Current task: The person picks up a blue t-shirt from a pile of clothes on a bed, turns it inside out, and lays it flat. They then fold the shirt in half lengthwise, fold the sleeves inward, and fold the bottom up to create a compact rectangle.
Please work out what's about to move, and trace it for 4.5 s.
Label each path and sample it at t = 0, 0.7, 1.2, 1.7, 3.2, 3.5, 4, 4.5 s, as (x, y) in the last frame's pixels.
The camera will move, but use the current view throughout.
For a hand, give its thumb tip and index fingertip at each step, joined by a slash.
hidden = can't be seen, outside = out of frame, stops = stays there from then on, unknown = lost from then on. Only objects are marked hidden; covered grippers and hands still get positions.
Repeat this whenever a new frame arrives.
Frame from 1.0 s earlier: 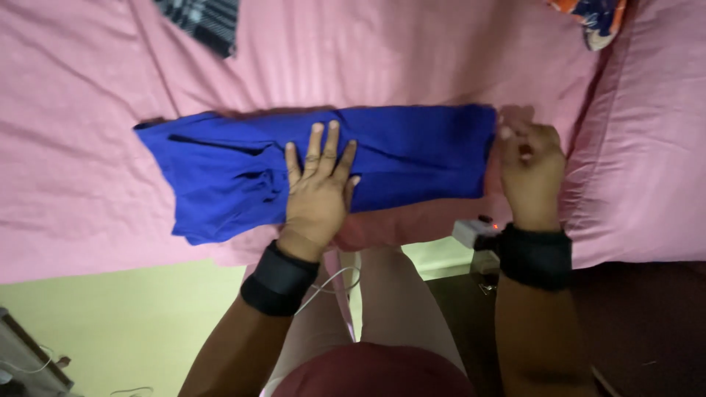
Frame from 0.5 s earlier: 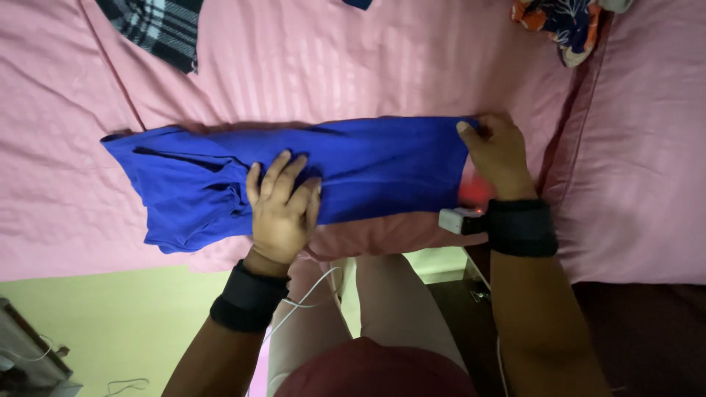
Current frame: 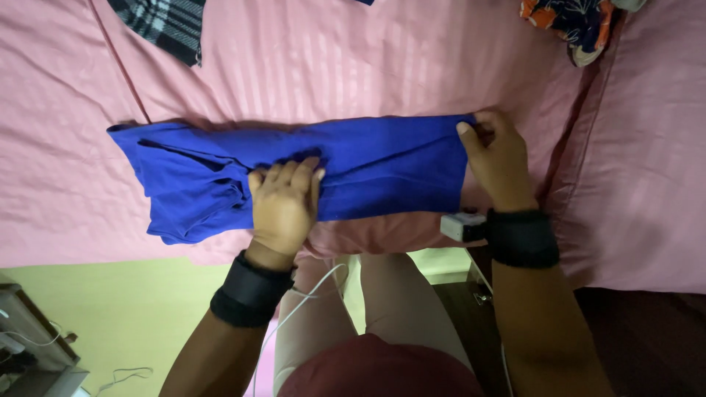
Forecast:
blue t-shirt: (300, 176) (288, 176) (286, 179) (257, 180) (256, 179) (296, 180) (293, 185) (272, 179)
left hand: (323, 175)/(316, 161) (354, 187)/(351, 179) (390, 198)/(388, 142) (318, 175)/(346, 155) (363, 209)/(357, 179) (387, 203)/(396, 174) (374, 210)/(383, 137) (306, 195)/(344, 168)
right hand: (461, 127)/(475, 122) (447, 188)/(448, 177) (430, 180)/(439, 163) (366, 223)/(375, 165) (418, 174)/(408, 153) (454, 183)/(458, 158) (448, 183)/(447, 172) (384, 212)/(396, 179)

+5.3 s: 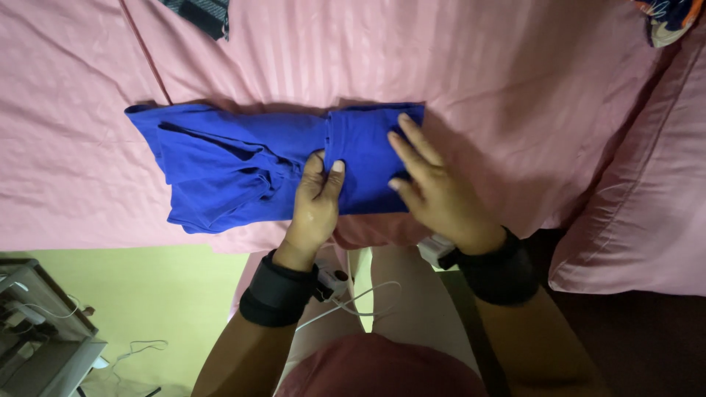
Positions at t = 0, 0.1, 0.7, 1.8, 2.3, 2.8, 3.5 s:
blue t-shirt: (287, 163) (287, 163) (286, 164) (300, 165) (264, 176) (183, 193) (201, 195)
left hand: (341, 163)/(346, 150) (345, 165)/(348, 154) (373, 173)/(342, 125) (327, 211)/(309, 139) (282, 216)/(270, 144) (203, 288)/(214, 210) (158, 214)/(197, 184)
right hand: (390, 185)/(389, 135) (388, 184)/(386, 128) (404, 180)/(414, 152) (402, 197)/(406, 160) (342, 238)/(364, 183) (210, 289)/(230, 215) (260, 247)/(271, 204)

